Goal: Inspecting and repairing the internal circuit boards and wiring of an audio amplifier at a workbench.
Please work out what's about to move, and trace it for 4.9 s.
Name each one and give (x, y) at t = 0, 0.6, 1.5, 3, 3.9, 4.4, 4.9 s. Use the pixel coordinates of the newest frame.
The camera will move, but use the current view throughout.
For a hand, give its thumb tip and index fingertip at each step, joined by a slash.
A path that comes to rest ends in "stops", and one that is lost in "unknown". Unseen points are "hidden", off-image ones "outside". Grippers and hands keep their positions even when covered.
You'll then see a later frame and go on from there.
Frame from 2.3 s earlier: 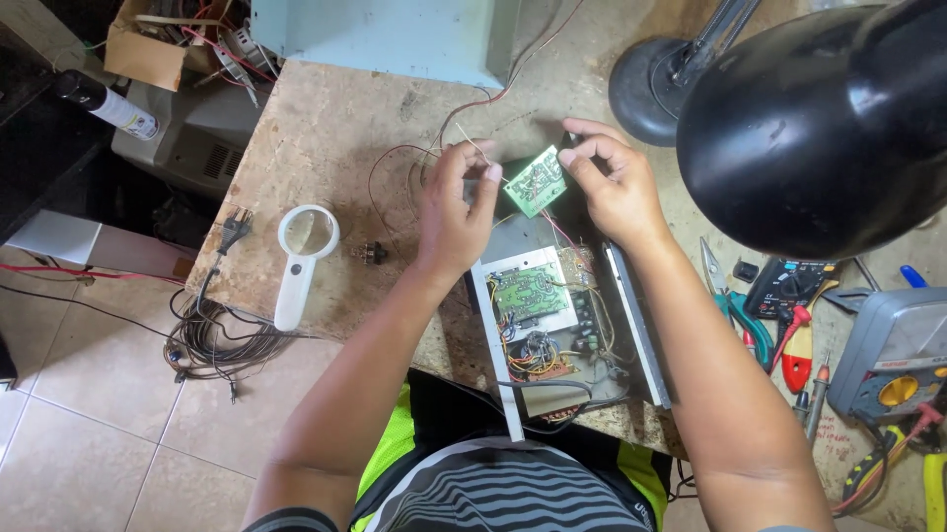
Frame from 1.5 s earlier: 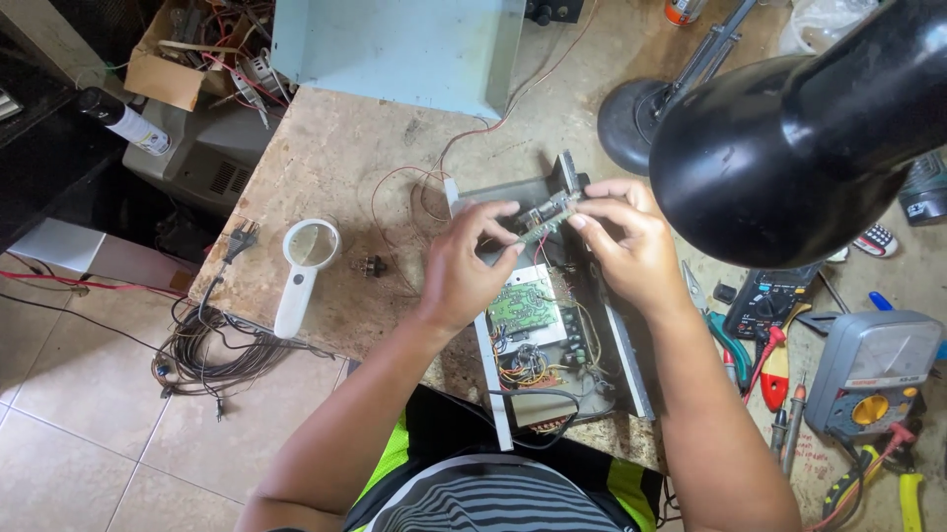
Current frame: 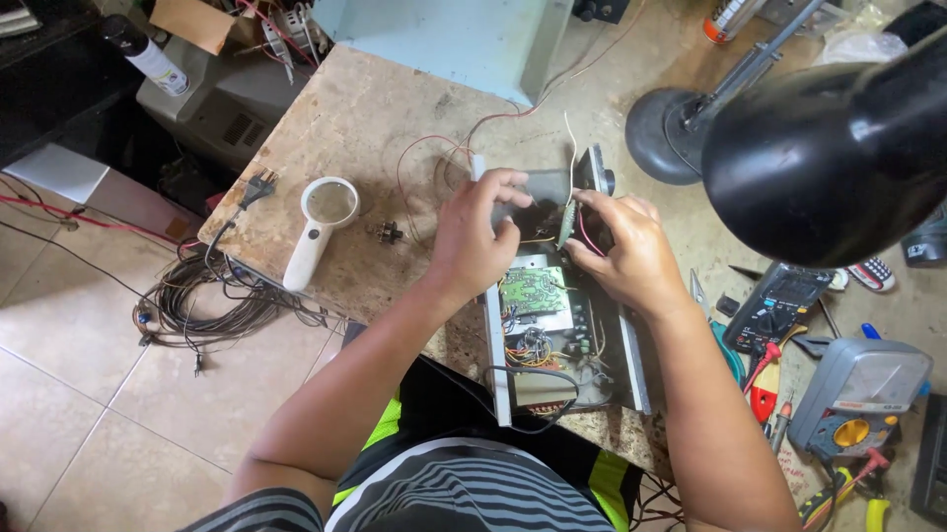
small green circuit board: (567, 222) (555, 223) (576, 241) stops
left hand: (512, 219)/(527, 181) (534, 244)/(535, 188) (555, 257)/(557, 220) (544, 250)/(558, 211) (542, 246)/(551, 215) (543, 247)/(552, 217) (540, 262)/(559, 220)
right hand: (570, 244)/(576, 194) (577, 241)/(579, 203) (573, 287)/(631, 201) (577, 279)/(623, 201) (573, 283)/(634, 201) stops

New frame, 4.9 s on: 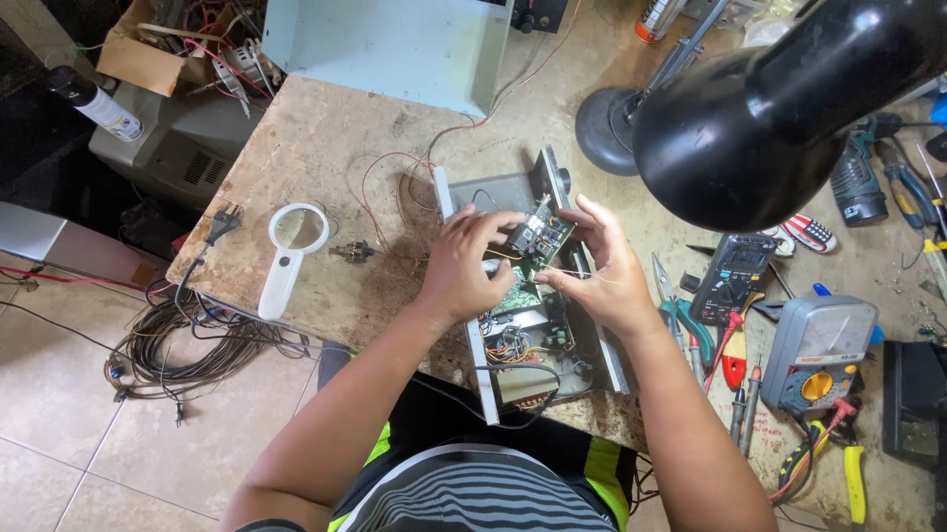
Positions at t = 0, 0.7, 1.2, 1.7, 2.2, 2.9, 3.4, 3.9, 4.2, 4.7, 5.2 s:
small green circuit board: (542, 235) (543, 259) (542, 262) (573, 244) (559, 230) (547, 237) (545, 241) (537, 235) (541, 226) (523, 220) (519, 219)
red-tipped wooden paintbrush: (735, 352) (735, 352) (735, 352) (735, 352) (732, 341) (766, 294) (681, 258) (645, 258) (814, 232) (809, 264) (809, 264)
left hand: (508, 262)/(521, 220) (514, 282)/(543, 235) (505, 277)/(541, 242) (530, 241)/(530, 222) (531, 239)/(524, 213) (526, 240)/(534, 220) (527, 244)/(535, 230) (526, 237)/(529, 219) (526, 227)/(522, 210) (512, 225)/(504, 209) (517, 226)/(506, 205)
right hand: (538, 280)/(584, 197) (568, 243)/(567, 241) (643, 222)/(644, 233) (752, 350)/(759, 340) (720, 380)/(727, 357) (760, 297)/(777, 284) (667, 284)/(695, 282) (654, 279)/(681, 278) (824, 248)/(840, 234) (872, 283)/(862, 262) (613, 359)/(614, 332)

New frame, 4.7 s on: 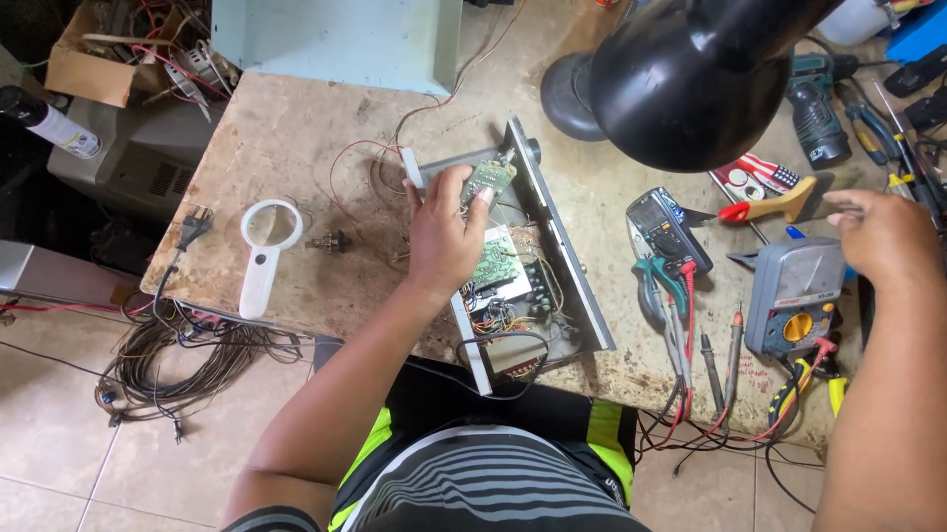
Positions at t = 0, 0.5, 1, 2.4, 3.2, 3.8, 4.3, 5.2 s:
small green circuit board: (488, 182) (490, 182) (527, 188) (542, 287) stops
open amplifier chassis: (503, 263) (498, 264) (510, 271) (446, 277) (454, 292) (473, 287) (484, 278) (484, 278)
black power plug with cord: (194, 228) (194, 228) (194, 228) (194, 228) (194, 228) (194, 228) (186, 233) (184, 327)
left hand: (484, 195)/(474, 180) (489, 196)/(476, 177) (520, 197)/(515, 178) (469, 198)/(476, 142) (328, 383)/(345, 364) (330, 327)/(325, 304) (278, 312)/(284, 295) (167, 351)/(167, 354)
right hand: (839, 218)/(828, 199) (596, 316)/(596, 291) (553, 372)/(570, 350) (579, 219)/(577, 204) (586, 294)/(603, 261) (592, 327)/(623, 292) (576, 331)/(625, 297) (582, 327)/(627, 298)

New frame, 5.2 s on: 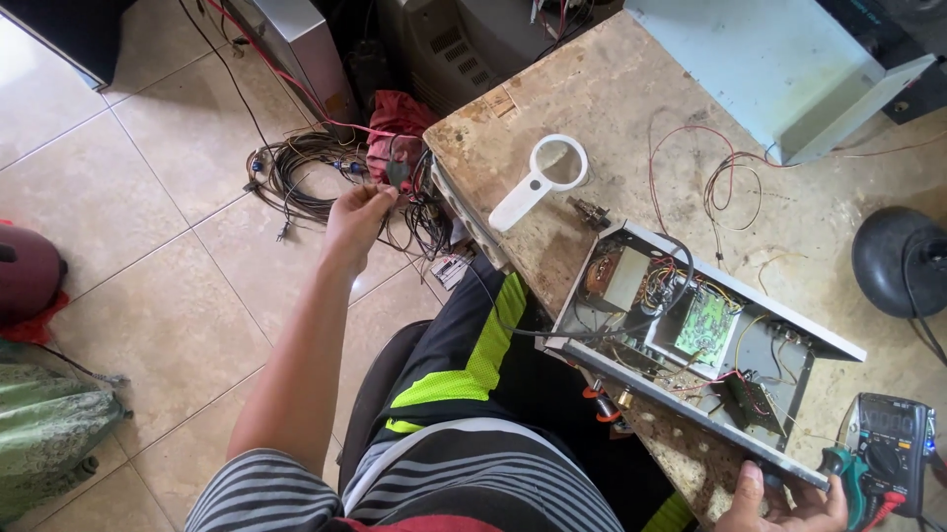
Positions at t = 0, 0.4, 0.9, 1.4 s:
black power plug with cord: (397, 174) (425, 198) (421, 187) (426, 185)
left hand: (395, 191)/(392, 192) (410, 204)/(414, 201) (419, 196)/(414, 195) (425, 192)/(416, 193)

